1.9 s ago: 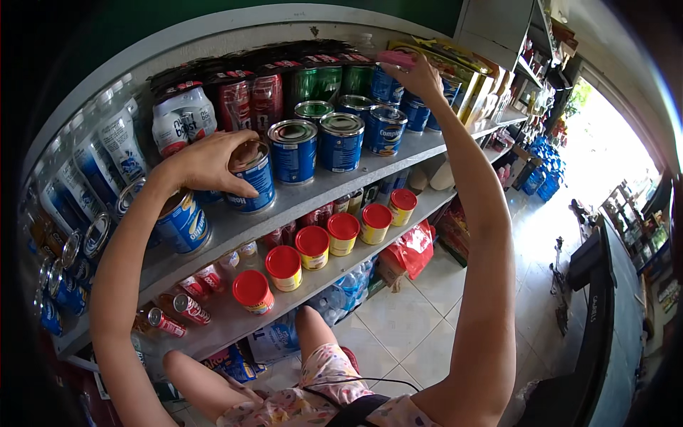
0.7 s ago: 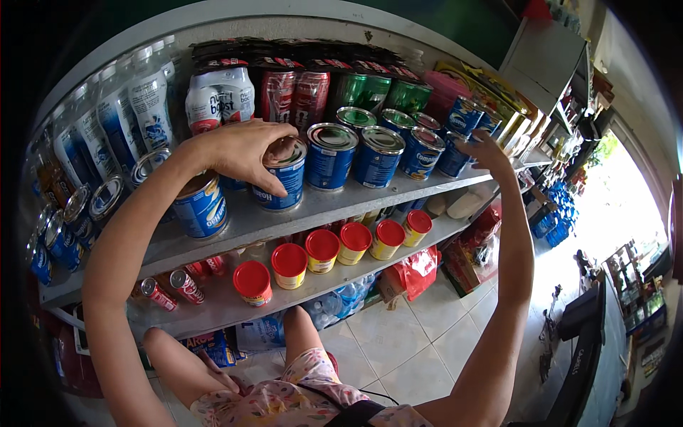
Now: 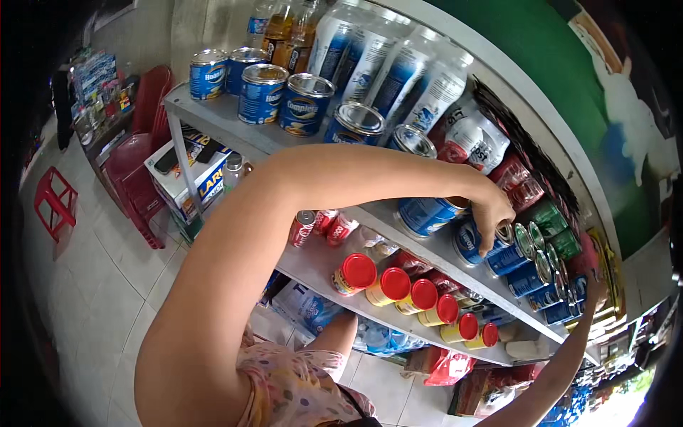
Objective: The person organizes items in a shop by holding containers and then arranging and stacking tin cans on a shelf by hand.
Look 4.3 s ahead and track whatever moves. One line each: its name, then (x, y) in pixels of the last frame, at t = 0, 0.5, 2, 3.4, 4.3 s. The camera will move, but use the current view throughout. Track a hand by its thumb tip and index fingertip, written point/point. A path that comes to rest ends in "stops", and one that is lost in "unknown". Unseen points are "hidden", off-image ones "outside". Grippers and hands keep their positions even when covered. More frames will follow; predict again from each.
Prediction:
blue condensed milk can: (582, 287) (621, 237) (265, 37) (253, 40) (249, 36)
blue condensed milk can: (477, 239) (467, 227) hidden hidden hidden
left hand: (476, 257)/(490, 226) (480, 251)/(496, 209) (216, 79)/(224, 56) (223, 83)/(226, 60) (224, 88)/(225, 62)
right hand: (587, 269)/(602, 280) (628, 240)/(634, 229) (244, 50)/(291, 16) (264, 30)/(242, 35) (263, 36)/(254, 5)

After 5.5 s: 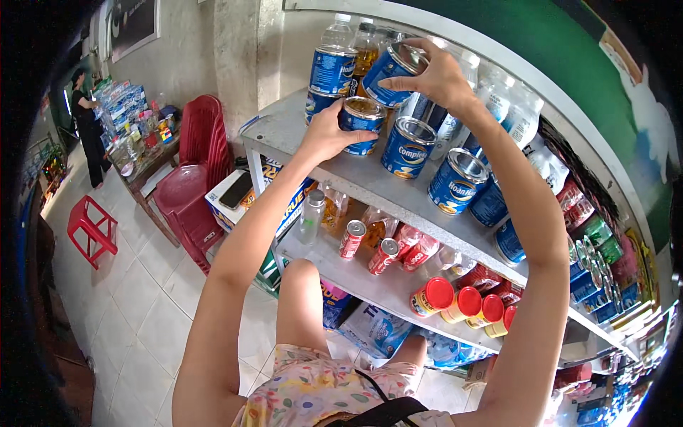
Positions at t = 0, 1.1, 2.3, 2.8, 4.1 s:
blue condensed milk can: (392, 75) (379, 85) (383, 89) stops
blue condensed milk can: (457, 181) (457, 181) (458, 178) (437, 103) (424, 104)
left hand: (375, 136)/(356, 104) (382, 131)/(356, 91) (417, 168)/(397, 123) (424, 165)/(396, 114) (508, 199)/(511, 171)
right hand: (386, 87)/(406, 47) (359, 80)/(375, 57) (458, 197)/(458, 147) (432, 118)/(442, 80) (537, 223)/(565, 194)

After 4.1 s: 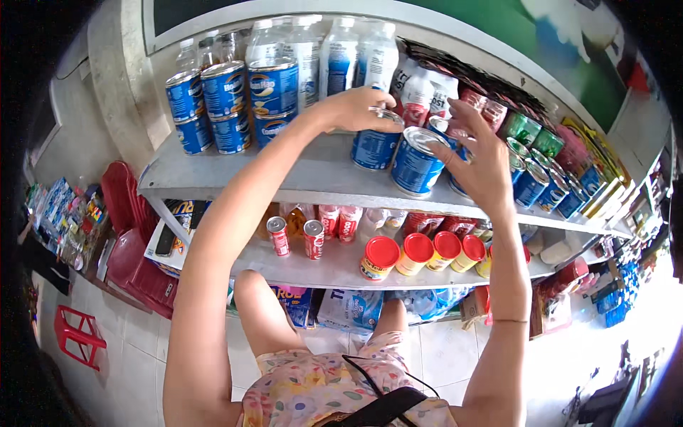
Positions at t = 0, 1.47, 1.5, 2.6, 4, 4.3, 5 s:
blue condensed milk can: (376, 141) (354, 53) (358, 58) (340, 87) (346, 90) (341, 87) (336, 86)
blue condensed milk can: (418, 162) (352, 135) (348, 134) (342, 138) (340, 139) (338, 138) (356, 137)
left hand: (397, 135)/(395, 107) (366, 63)/(361, 19) (371, 68)/(364, 24) (355, 117)/(331, 82) (339, 112)/(366, 64) (327, 103)/(362, 49) (418, 145)/(449, 106)
right hand: (429, 145)/(455, 103) (353, 164)/(394, 121) (346, 161)/(384, 118) (333, 157)/(370, 105) (331, 135)/(347, 108) (322, 135)/(348, 111) (454, 158)/(470, 148)

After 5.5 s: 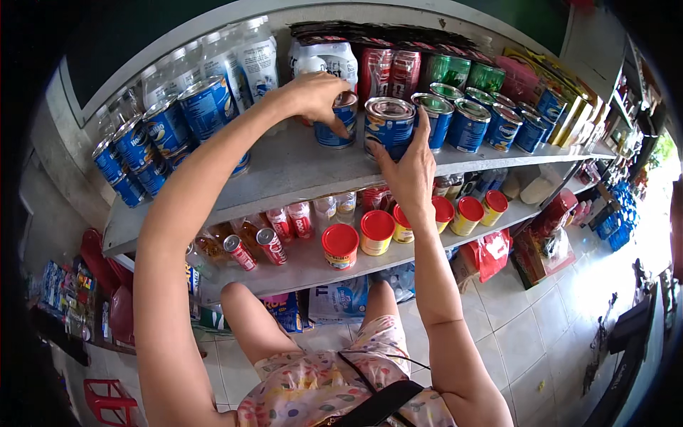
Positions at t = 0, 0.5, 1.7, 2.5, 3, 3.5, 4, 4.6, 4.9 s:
blue condensed milk can: (388, 128) (391, 126) (330, 119) (328, 118) (332, 119) (333, 118) (336, 119) (344, 117) (335, 117)
blue condensed milk can: (335, 120) (270, 134) (264, 135) stops
blue condensed milk can: (432, 121) (432, 121) (425, 120) (405, 113) (368, 104) stops
blue condensed milk can: (467, 126) (467, 126) (467, 126) (467, 126) (467, 126) (463, 124) (409, 110) (402, 109) (402, 109)
blue condensed milk can: (446, 97) (446, 97) (446, 97) (446, 97) (446, 97) (446, 97) (446, 97) (452, 110) (453, 112)
left hand: (335, 139)/(347, 91) (274, 148)/(275, 102) (331, 131)/(329, 86) (327, 122)/(320, 84) (331, 124)/(325, 82) (346, 124)/(317, 91) (336, 131)/(321, 87) (339, 136)/(332, 88) (342, 102)/(316, 72)
right hand: (373, 144)/(426, 108) (370, 141)/(423, 110) (417, 120)/(441, 91) (390, 114)/(415, 93) (381, 105)/(379, 71) (463, 127)/(473, 85) (410, 116)/(421, 79) (449, 117)/(447, 81) (448, 116)/(449, 86)

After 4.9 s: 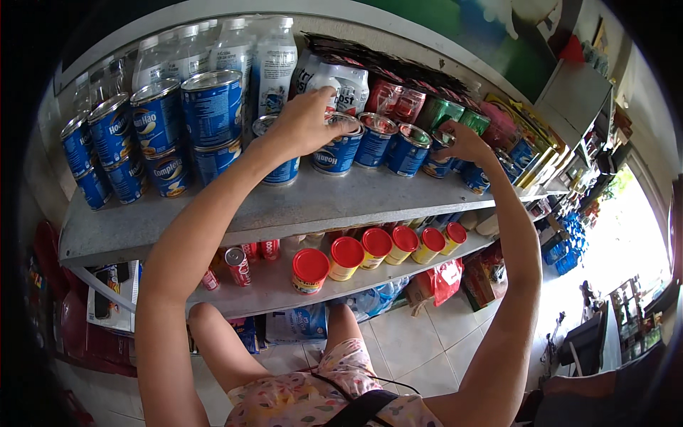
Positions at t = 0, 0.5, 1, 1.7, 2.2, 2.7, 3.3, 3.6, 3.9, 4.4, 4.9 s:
blue condensed milk can: (440, 155) (412, 84) (264, 101) (269, 102) (296, 101) (329, 64) (276, 109) (266, 110) (263, 109) (262, 111) (293, 84)
left hand: (355, 134)/(331, 94) (298, 167)/(301, 134) (293, 205)/(297, 175) (290, 206)/(277, 157) (282, 202)/(275, 158) (284, 205)/(275, 161) (289, 208)/(278, 165) stops
right hand: (435, 158)/(440, 129) (424, 94)/(435, 51) (287, 112)/(294, 61) (275, 131)/(304, 95) (271, 132)/(299, 98) (336, 95)/(356, 34) (318, 82)/(284, 80) (310, 88)/(270, 86) (300, 95)/(258, 89) (309, 98)/(267, 91) (331, 108)/(328, 57)

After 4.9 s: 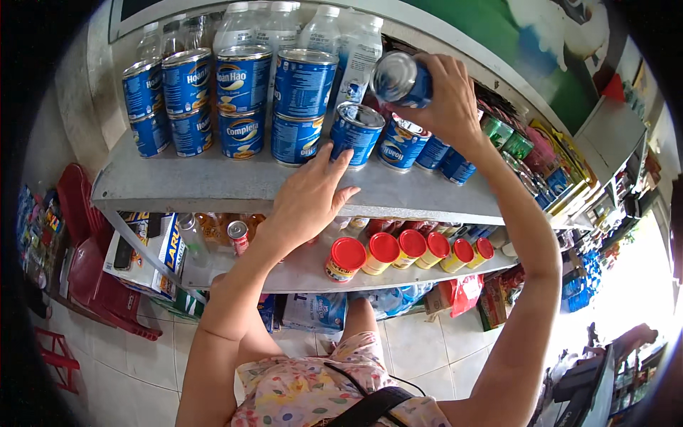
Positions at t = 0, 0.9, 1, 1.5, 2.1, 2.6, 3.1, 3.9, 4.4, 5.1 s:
blue condensed milk can: (355, 135) (353, 140) (347, 139) (349, 138) (351, 146) (273, 200) (261, 230) (369, 80) (370, 86) (365, 91)
blue condensed milk can: (403, 80) (372, 94) (364, 90) (363, 88) (391, 116) (396, 124) (345, 133) (343, 139) stops
left hand: (353, 189)/(348, 149) (352, 188)/(347, 148) (347, 188)/(341, 148) (348, 188)/(344, 150) (380, 156)/(331, 106) (202, 193)/(283, 177) (193, 224)/(265, 203) (360, 182)/(336, 137) (365, 200)/(337, 145) (354, 212)/(342, 149)
right hand: (400, 107)/(405, 61) (355, 112)/(384, 89) (347, 108)/(384, 90) (346, 111)/(373, 84) (377, 137)/(394, 100) (379, 140)/(387, 110) (333, 156)/(376, 119) (365, 70)/(383, 58) (351, 103)/(367, 93) (349, 122)/(370, 109)

